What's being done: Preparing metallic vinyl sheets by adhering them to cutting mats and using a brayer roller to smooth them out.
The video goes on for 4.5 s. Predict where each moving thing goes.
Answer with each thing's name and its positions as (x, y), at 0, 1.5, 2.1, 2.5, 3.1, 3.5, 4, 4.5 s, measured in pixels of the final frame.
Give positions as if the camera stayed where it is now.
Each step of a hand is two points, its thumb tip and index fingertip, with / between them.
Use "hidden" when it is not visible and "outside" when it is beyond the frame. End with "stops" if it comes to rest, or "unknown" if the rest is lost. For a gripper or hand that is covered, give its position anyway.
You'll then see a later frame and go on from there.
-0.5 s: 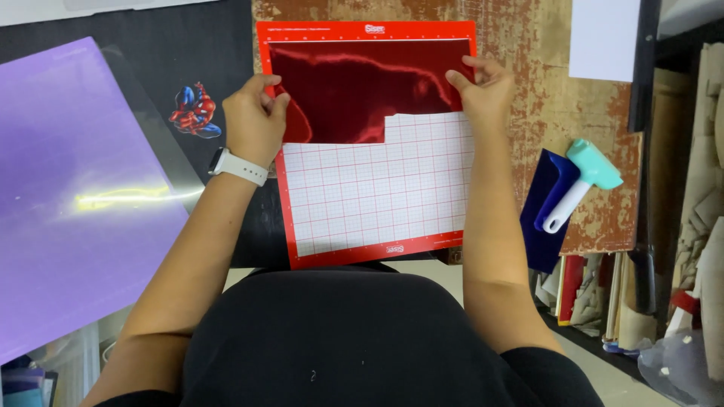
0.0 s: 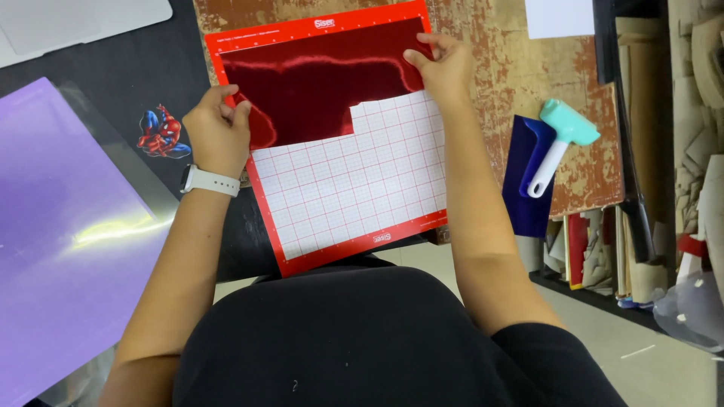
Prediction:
teal and white brayer roller: (562, 138) (333, 61) (324, 49) (343, 89) (265, 110) (226, 66) (341, 136) (336, 128)
left hand: (244, 100)/(238, 88) (292, 87)/(282, 58) (279, 77)/(276, 59) (247, 146)/(204, 128) (221, 144)/(209, 121) (213, 145)/(207, 123) (290, 120)/(267, 79) (281, 114)/(251, 76)
right hand: (404, 53)/(416, 38) (360, 68)/(361, 72) (343, 53)/(323, 53) (356, 95)/(335, 86) (282, 129)/(254, 84) (250, 94)/(221, 42) (348, 157)/(335, 111) (355, 151)/(339, 110)

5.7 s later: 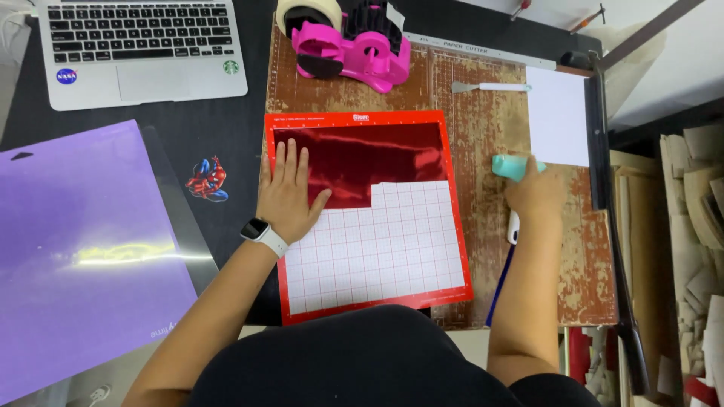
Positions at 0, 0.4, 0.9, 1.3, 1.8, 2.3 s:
pink tape dispenser: (345, 47) (348, 38) (321, 37) (330, 69) stops
small piece of masking tape: hidden (394, 15) (347, 43) (348, 44) (315, 152) (322, 214)
left hand: (331, 189)/(306, 147) (330, 188)/(305, 148) (331, 189)/(307, 148) (332, 190)/(307, 150) (321, 176)/(296, 142) (311, 205)/(316, 213)
right hand: (506, 177)/(532, 152) (380, 77)/(397, 33) (317, 81)/(361, 66) (354, 36)/(354, 37) (323, 154)/(327, 151) (329, 202)/(333, 214)

